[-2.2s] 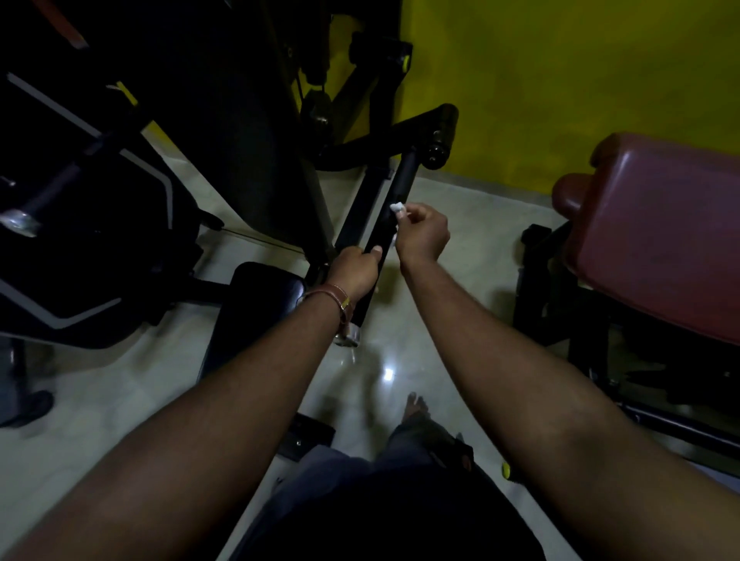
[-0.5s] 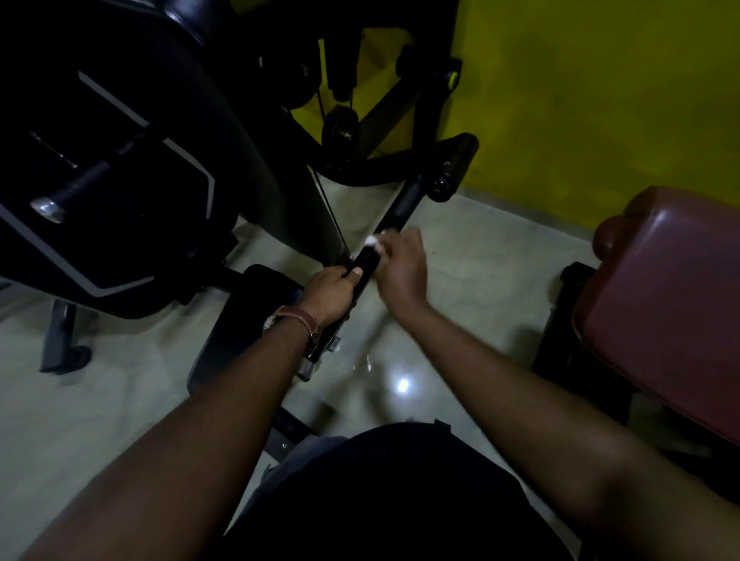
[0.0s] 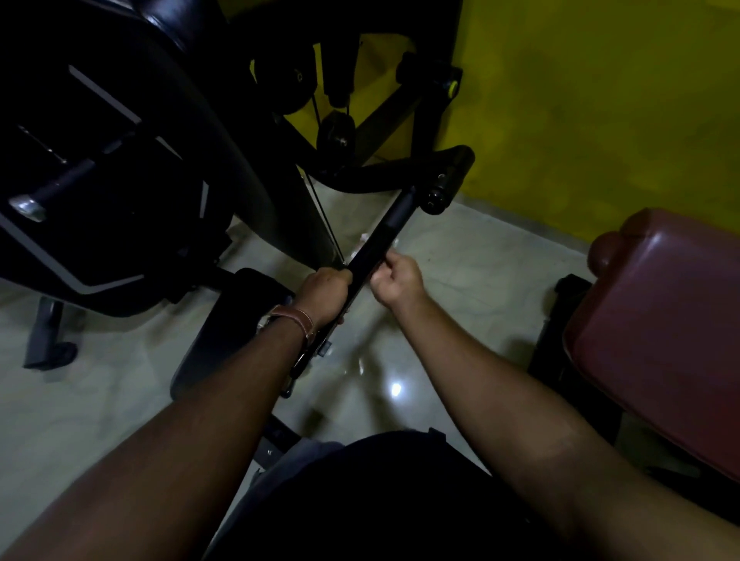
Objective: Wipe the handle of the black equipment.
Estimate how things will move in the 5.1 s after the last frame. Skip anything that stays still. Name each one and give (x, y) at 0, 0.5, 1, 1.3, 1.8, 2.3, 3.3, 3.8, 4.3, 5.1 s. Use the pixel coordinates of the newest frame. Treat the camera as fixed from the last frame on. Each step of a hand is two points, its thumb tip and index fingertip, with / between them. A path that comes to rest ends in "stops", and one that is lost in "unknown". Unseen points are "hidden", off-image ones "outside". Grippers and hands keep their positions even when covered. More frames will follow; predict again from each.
small white wipe: (364, 238) (386, 213) (377, 224) (396, 198) (388, 206) (385, 208) (377, 212) (388, 204) (380, 226) (377, 228)
left hand: (343, 280)/(350, 300) (356, 260)/(354, 277) (376, 258)/(362, 275) (375, 258)/(360, 268) (374, 258)/(360, 268) (374, 258)/(361, 266) (369, 269)/(356, 272) (357, 284)/(347, 281) stops
right hand: (382, 252)/(371, 246) (388, 213)/(393, 217) (382, 226)/(379, 224) (408, 207)/(406, 200) (402, 207)/(398, 203) (404, 221)/(393, 213) (395, 206)/(394, 207) (385, 202)/(397, 205) (384, 234)/(380, 230) (391, 250)/(384, 244)

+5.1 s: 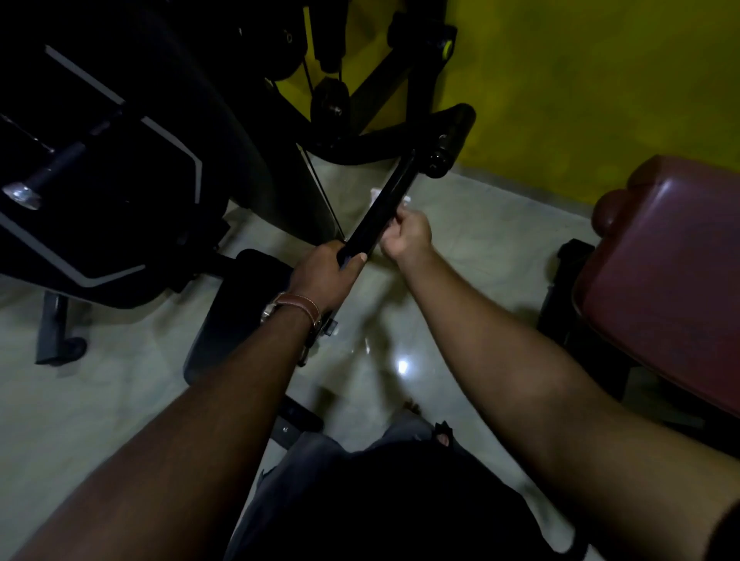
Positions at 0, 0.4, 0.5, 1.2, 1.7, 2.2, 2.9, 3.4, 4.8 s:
small white wipe: (379, 197) (392, 199) (370, 214) (370, 204) (361, 229) (362, 268) (338, 257) (313, 285) (342, 305)
left hand: (364, 252)/(353, 255) (360, 256)/(351, 253) (356, 266)/(349, 257) (351, 285)/(341, 269) (348, 289)/(338, 275) (348, 291)/(336, 279) (331, 320)/(332, 313) (322, 328)/(327, 317) (305, 331)/(300, 358)
right hand: (395, 219)/(388, 212) (389, 214)/(381, 207) (370, 232)/(364, 216) (369, 228)/(359, 220) (361, 250)/(359, 232) (368, 254)/(350, 245) (343, 277)/(339, 261) (336, 293)/(323, 283) (338, 295)/(325, 280)

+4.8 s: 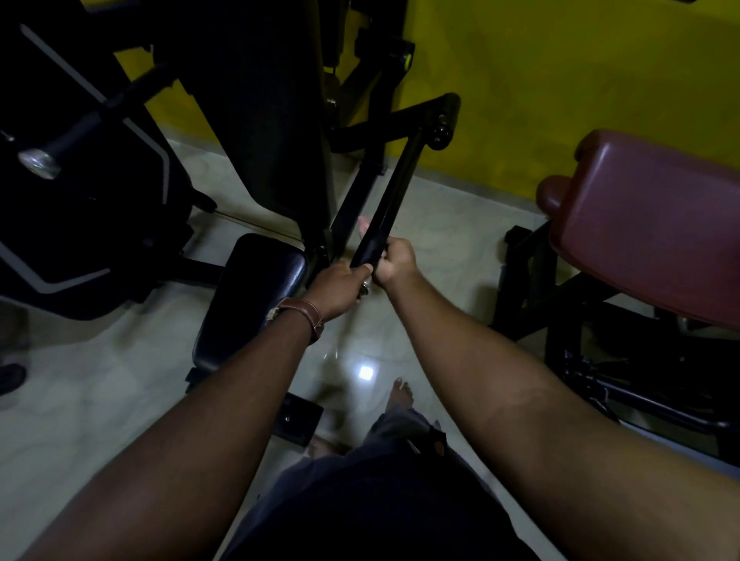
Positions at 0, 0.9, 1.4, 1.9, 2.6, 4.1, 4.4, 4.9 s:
small white wipe: (383, 251) (380, 235) (369, 237) (385, 261) (374, 300) outside outside (17, 183)
left hand: (370, 262)/(367, 286) (358, 267)/(367, 288) (360, 267)/(365, 288) (362, 274)/(357, 274) (354, 281)/(346, 275) outside outside outside
right hand: (380, 242)/(366, 231) (392, 241)/(387, 244) (380, 252)/(366, 240) (382, 266)/(374, 258) (375, 298)/(373, 294) (22, 304)/outside outside (59, 192)/(27, 170)

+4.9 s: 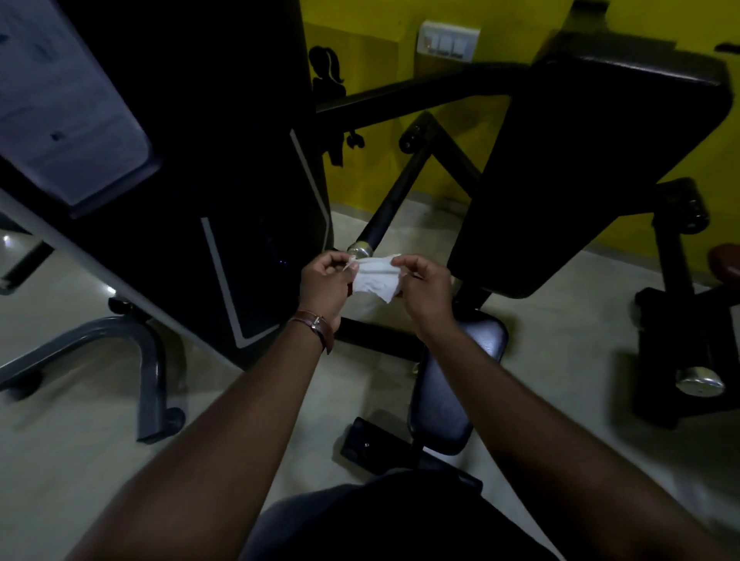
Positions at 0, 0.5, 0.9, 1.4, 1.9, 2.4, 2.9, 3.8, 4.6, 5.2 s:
small white wipe: (377, 276) (359, 239) (377, 254) (376, 249) (365, 235) (371, 217) (356, 218) (393, 233) (386, 231) (367, 226)
left hand: (355, 269)/(354, 263) (345, 235)/(350, 236) (350, 251)/(353, 244) (344, 241)/(346, 239) (350, 248)/(352, 242) (356, 247)/(357, 237) (352, 247)/(359, 236) (362, 241)/(360, 236) stops
right hand: (404, 284)/(391, 266) (363, 239)/(354, 246) (376, 250)/(374, 258) (373, 250)/(365, 254) (365, 241)/(379, 246) (372, 214)/(374, 225) (366, 222)/(364, 227) (380, 233)/(373, 232) (389, 227)/(385, 232) (373, 234)/(378, 234)

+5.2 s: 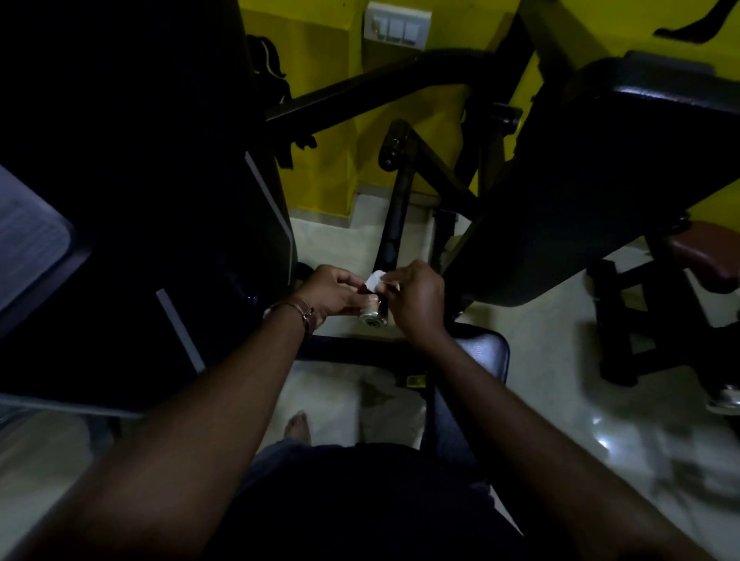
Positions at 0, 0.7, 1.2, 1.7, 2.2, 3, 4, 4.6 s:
small white wipe: (375, 280) (383, 240) (385, 242) (388, 244) (380, 244) (376, 256) (381, 235) (389, 213)
left hand: (373, 304)/(368, 294) (383, 294)/(370, 290) (385, 295)/(368, 290) (384, 294)/(369, 288) (382, 293)/(372, 286) (384, 295)/(369, 293) (389, 265)/(387, 265) (393, 252)/(387, 256)
right hand: (383, 289)/(389, 287) (391, 250)/(393, 247) (383, 273)/(373, 267) (392, 243)/(393, 244) (384, 245)/(387, 244) (388, 263)/(379, 263) (390, 236)/(391, 234) (400, 216)/(401, 216)

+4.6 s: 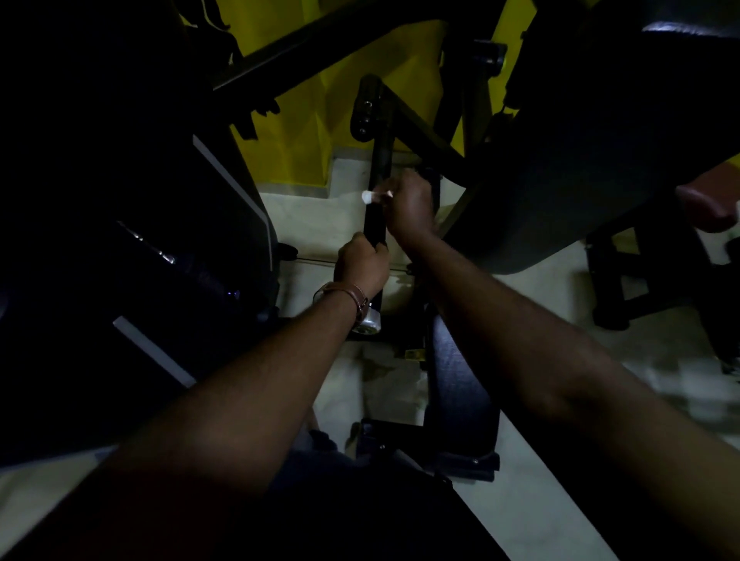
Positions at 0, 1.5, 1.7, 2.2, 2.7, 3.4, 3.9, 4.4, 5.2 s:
small white wipe: (370, 197) (373, 179) (382, 185) (385, 171) (387, 159) (373, 169) (389, 151) (371, 163) (376, 127)
left hand: (379, 243)/(373, 247) (383, 238)/(365, 242) (386, 214)/(370, 228) (385, 201)/(367, 214) (384, 200)/(366, 213) (382, 214)/(368, 217) (388, 198)/(369, 215) stops
right hand: (383, 199)/(383, 198) (375, 180)/(381, 181) (381, 186)/(385, 193) (388, 196)/(376, 195) (384, 158)/(387, 163) (383, 175)/(381, 174) (391, 151)/(390, 158) (389, 177)/(375, 172) (390, 125)/(387, 131)

